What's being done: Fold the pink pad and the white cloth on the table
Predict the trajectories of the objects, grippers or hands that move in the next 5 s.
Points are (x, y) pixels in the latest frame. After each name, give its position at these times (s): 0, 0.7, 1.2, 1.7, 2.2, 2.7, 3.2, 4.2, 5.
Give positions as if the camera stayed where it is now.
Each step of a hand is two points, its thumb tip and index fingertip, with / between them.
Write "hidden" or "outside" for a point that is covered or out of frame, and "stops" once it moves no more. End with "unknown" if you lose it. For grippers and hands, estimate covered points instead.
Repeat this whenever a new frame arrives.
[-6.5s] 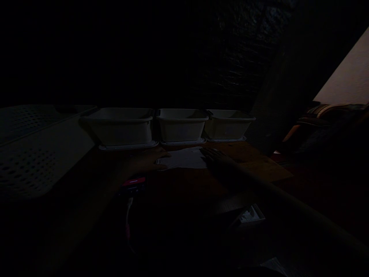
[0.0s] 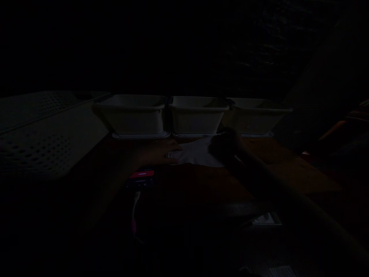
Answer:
right hand: (217, 139)/(217, 135) (219, 139)/(219, 135) (219, 139)/(219, 135) (221, 134)/(219, 135) (213, 141)/(211, 141) (198, 153)/(192, 143) (196, 156)/(192, 145) (190, 162)/(190, 156) (191, 163)/(184, 148)

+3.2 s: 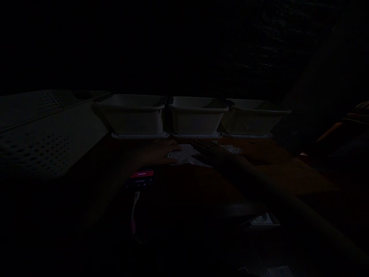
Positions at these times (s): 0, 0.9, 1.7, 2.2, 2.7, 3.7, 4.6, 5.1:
white cloth glove: (198, 156) (198, 156) (198, 156) (198, 156) (198, 156) (204, 150) (211, 151) (216, 152)
left hand: (177, 160)/(182, 150) (177, 161)/(183, 150) (176, 161)/(183, 150) (177, 162)/(178, 152) (176, 162)/(181, 152) (169, 145)/(174, 145) (177, 143)/(185, 140) (179, 144)/(188, 134)
right hand: (196, 157)/(191, 145) (190, 163)/(190, 156) (191, 164)/(183, 148) unknown

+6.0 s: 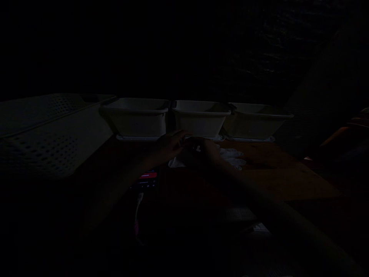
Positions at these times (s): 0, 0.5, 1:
left hand: (183, 146)/(192, 135) (183, 149)/(188, 138) (184, 152)/(185, 142)
right hand: (191, 150)/(185, 144) (192, 147)/(188, 143) (194, 144)/(191, 139)

